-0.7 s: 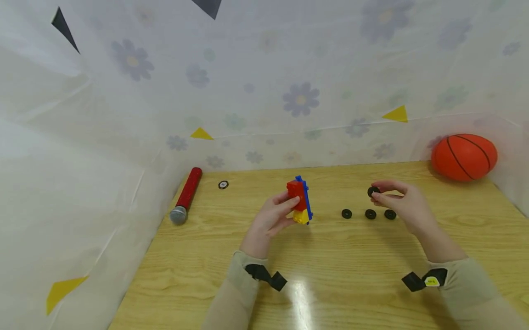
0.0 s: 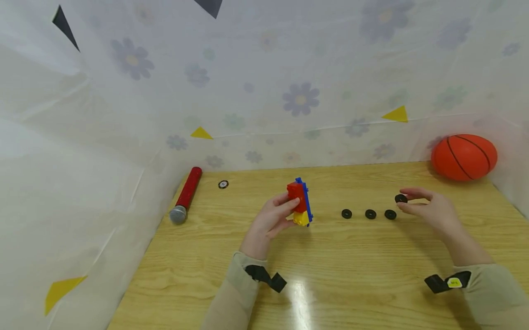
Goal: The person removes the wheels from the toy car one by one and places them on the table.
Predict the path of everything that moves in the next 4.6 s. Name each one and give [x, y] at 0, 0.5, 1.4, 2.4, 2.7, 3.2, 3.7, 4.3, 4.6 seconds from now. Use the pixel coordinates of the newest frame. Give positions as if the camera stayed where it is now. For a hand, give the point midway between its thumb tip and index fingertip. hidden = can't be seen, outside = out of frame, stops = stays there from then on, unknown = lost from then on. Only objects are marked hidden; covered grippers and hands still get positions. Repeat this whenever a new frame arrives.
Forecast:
red, yellow and blue toy brick car: [300, 203] [300, 203] [300, 204] [302, 205] [303, 205] [307, 211] [309, 212] [315, 209] [318, 218]
small black toy wheel: [401, 199] [410, 205] [411, 212] stops
left hand: [302, 196] [302, 195] [301, 197] [302, 196] [303, 196] [308, 201] [311, 205] [307, 208] [309, 220]
right hand: [398, 199] [410, 205] [412, 212] [374, 189] [352, 186] [329, 187] [319, 194] [330, 200] [334, 211]

